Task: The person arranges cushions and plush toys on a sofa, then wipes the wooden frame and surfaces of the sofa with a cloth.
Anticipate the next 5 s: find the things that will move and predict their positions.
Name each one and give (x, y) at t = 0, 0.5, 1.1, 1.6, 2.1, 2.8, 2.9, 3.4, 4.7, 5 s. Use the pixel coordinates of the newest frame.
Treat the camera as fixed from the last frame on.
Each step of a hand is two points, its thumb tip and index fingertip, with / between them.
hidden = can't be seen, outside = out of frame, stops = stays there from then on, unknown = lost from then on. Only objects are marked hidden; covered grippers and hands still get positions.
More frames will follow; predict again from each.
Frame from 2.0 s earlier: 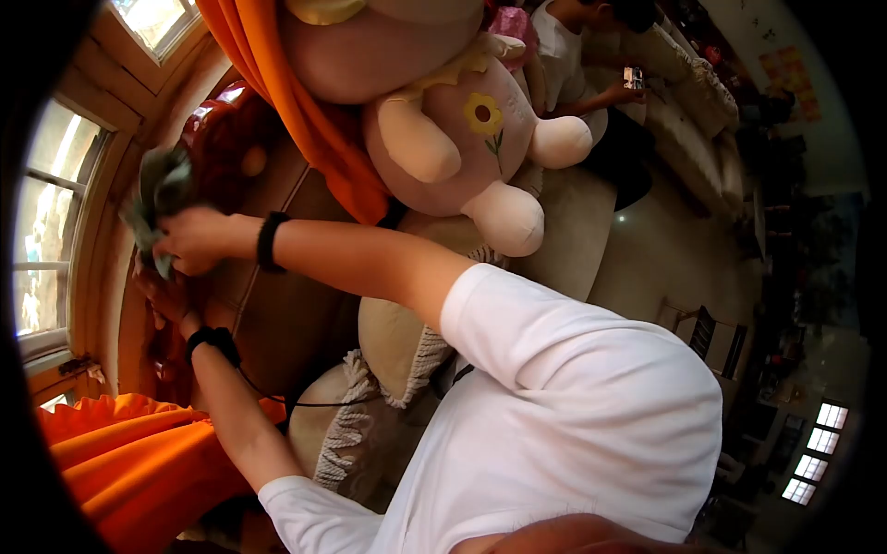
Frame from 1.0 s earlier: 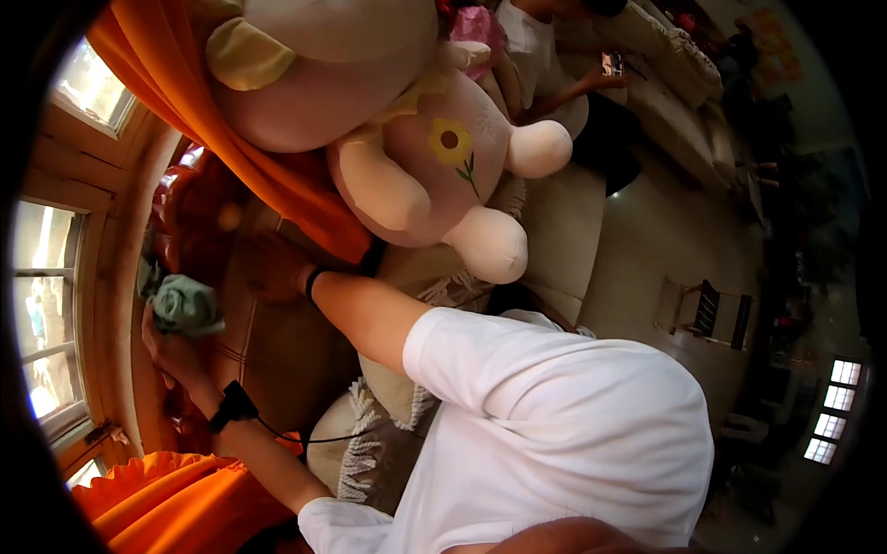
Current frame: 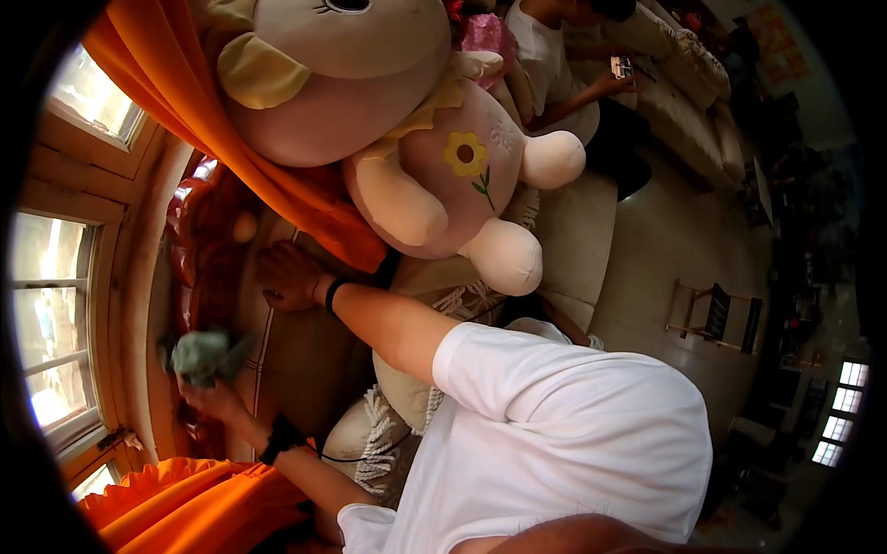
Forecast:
green cleaning cloth: (204, 356) (209, 301) (217, 279) (235, 371) (262, 314) (264, 297) (252, 323) (250, 348) (254, 391) (116, 356)
left hand: (206, 367)/(180, 364) (210, 326)/(175, 314) (211, 309)/(178, 289) (239, 387)/(208, 379) (261, 341)/(240, 322) (265, 317)/(242, 299) (253, 345)/(233, 331) (258, 371)/(229, 352) (249, 425)/(228, 408) (140, 384)/(110, 382)

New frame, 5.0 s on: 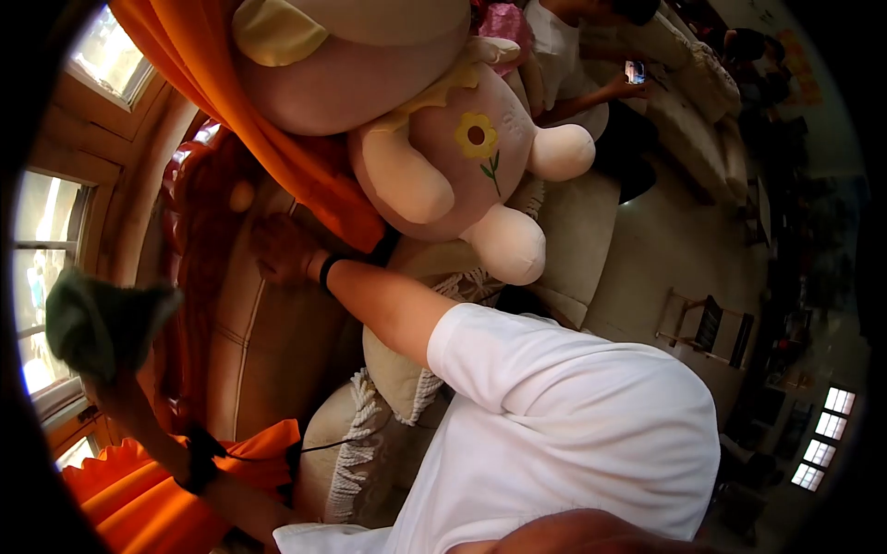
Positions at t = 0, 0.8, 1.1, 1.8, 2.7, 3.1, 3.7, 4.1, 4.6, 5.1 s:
green cleaning cloth: (100, 323) (146, 256) (141, 305) (133, 324) (135, 271) (149, 204) (134, 287) (132, 323) (138, 302) (136, 252)
left hand: (123, 354)/(93, 350) (153, 284)/(123, 264) (147, 322)/(121, 310) (137, 341)/(117, 337) (140, 292)/(122, 284) (156, 207)/(141, 200) (141, 298)/(122, 299) (140, 330)/(119, 328) (136, 322)/(122, 318) (138, 263)/(130, 267)

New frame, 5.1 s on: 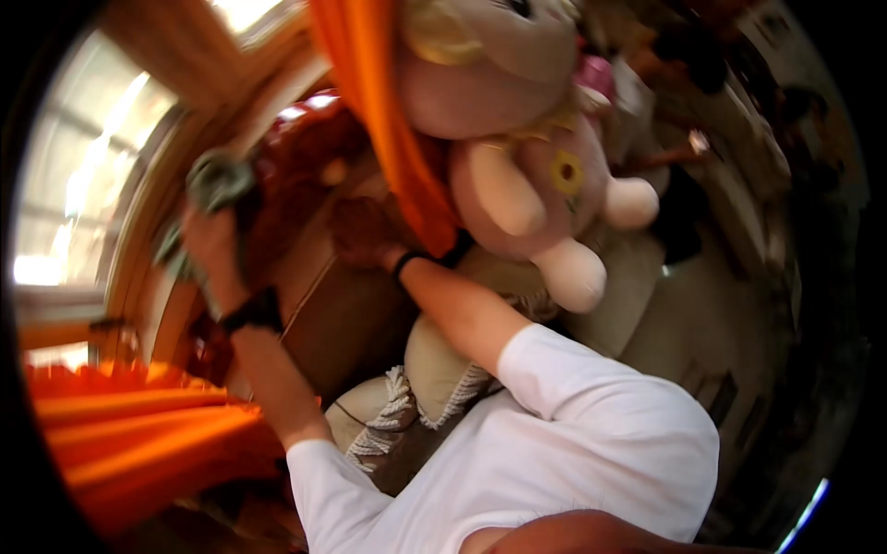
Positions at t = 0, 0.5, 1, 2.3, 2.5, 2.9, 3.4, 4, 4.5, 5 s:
green cleaning cloth: (218, 187) (183, 271) (195, 314) (371, 277) (349, 255) (325, 245) (262, 148) (235, 164) (364, 220) (329, 249)
left hand: (218, 197)/(205, 199) (192, 273)/(165, 265) (170, 336)/(169, 309) (326, 296)/(308, 274) (307, 295)/(291, 277) (297, 300)/(282, 284) (296, 302)/(280, 288) (297, 302)/(281, 290) (297, 302)/(282, 287) (298, 298)/(285, 282)
right hand: (339, 243)/(336, 226) (335, 241)/(333, 228) (333, 244)/(331, 224) (367, 229)/(378, 199) (336, 250)/(327, 216) (321, 237)/(296, 224) (235, 183)/(231, 168) (241, 192)/(240, 184) (379, 213)/(360, 194) (351, 266)/(338, 225)

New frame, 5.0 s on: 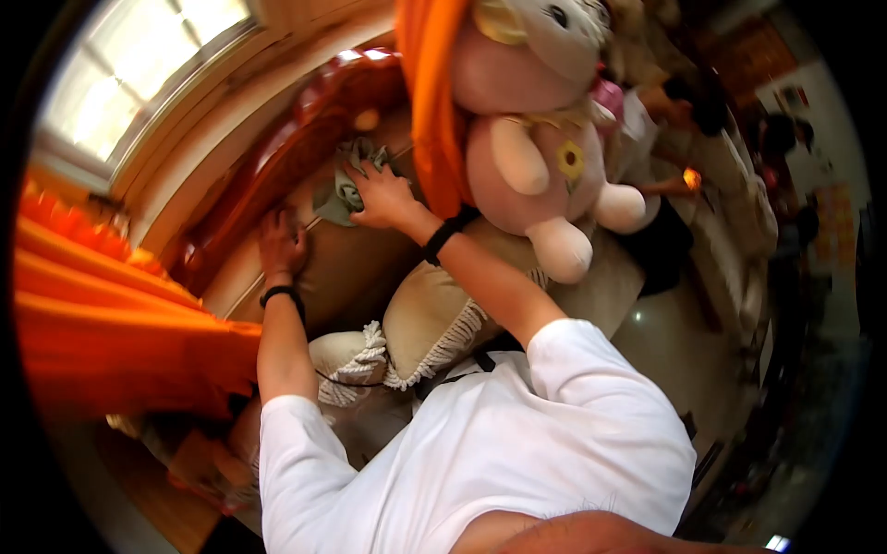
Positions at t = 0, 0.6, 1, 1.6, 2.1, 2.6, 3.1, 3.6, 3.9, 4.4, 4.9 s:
green cleaning cloth: (346, 183) (372, 171) (365, 162) (355, 199) (355, 190) (384, 155) (397, 165) (335, 183) (385, 138) (377, 163) (341, 176)
right hand: (362, 203)/(360, 163) (390, 186)/(375, 163) (386, 164)/(367, 140) (374, 213)/(350, 187) (371, 211)/(354, 182) (399, 170)/(392, 148) (412, 185)/(401, 156) (330, 208)/(340, 184) (373, 151)/(395, 124) (369, 190)/(379, 163) (338, 199)/(346, 180)

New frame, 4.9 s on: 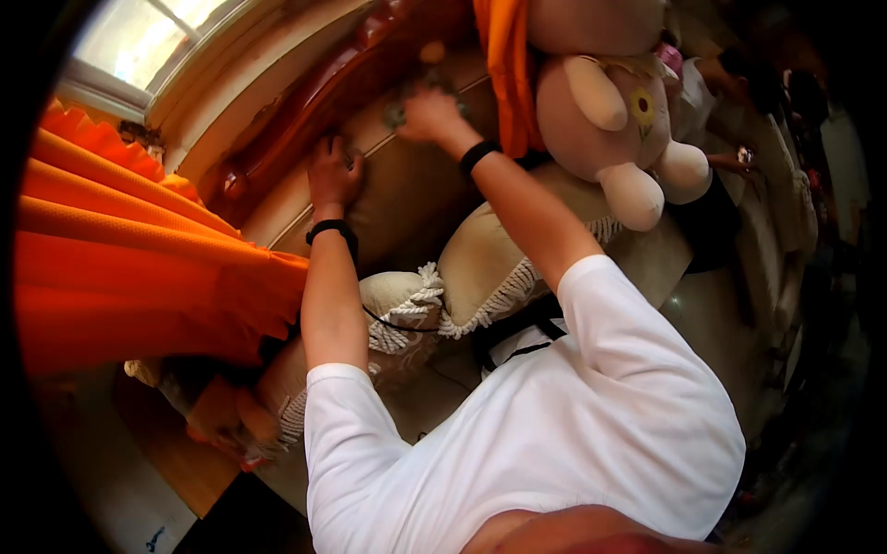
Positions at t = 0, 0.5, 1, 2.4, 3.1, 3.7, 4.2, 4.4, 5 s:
green cleaning cloth: (405, 105) (579, 224) (625, 224) (640, 206) (591, 250) (634, 258) (648, 195) (601, 238) (658, 139)
left hand: (356, 152)/(344, 139) (353, 148)/(344, 132) (458, 178)/(443, 155) (636, 237)/(639, 200) (581, 247)/(585, 225) (625, 266)/(646, 209) (635, 93)/(637, 68) (598, 118)/(600, 94) (605, 134)/(603, 100)
right hand: (401, 128)/(410, 110) (576, 244)/(579, 216) (623, 247)/(622, 223) (645, 269)/(664, 233) (623, 252)/(641, 212) (624, 249)/(614, 228) (650, 188)/(665, 165) (603, 232)/(614, 204) (654, 145)/(676, 123)

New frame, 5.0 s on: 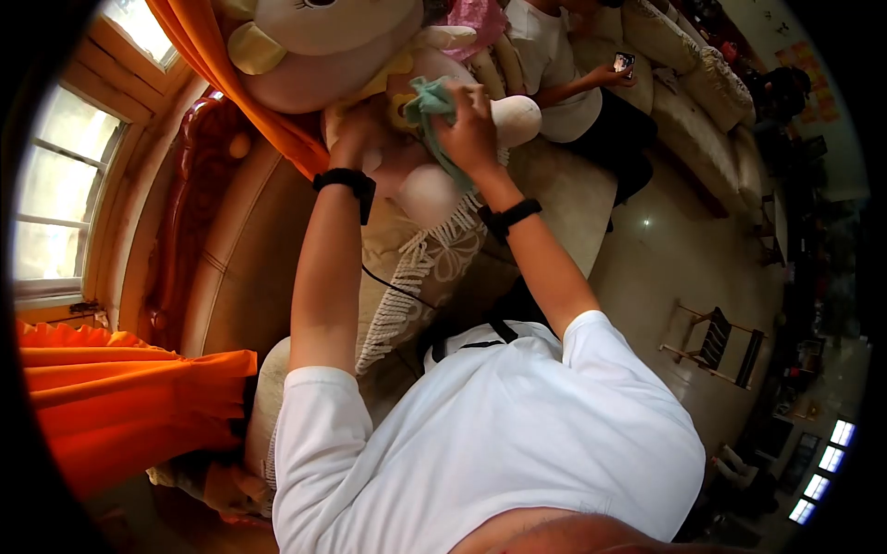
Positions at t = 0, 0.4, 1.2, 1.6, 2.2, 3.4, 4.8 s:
green cleaning cloth: (432, 114) (432, 150) (447, 134) (434, 96) (475, 131) (450, 97) (420, 140)
left hand: (398, 134)/(385, 102) (396, 135)/(380, 100) (406, 140)/(389, 120) (411, 134)/(392, 115) (408, 125)/(385, 107) (413, 120)/(388, 100) (402, 113)/(385, 102)
right hand: (435, 120)/(441, 86) (440, 176)/(434, 139) (461, 150)/(466, 122) (454, 127)/(464, 92) (489, 147)/(496, 116) (455, 118)/(467, 92) (435, 163)/(442, 131)

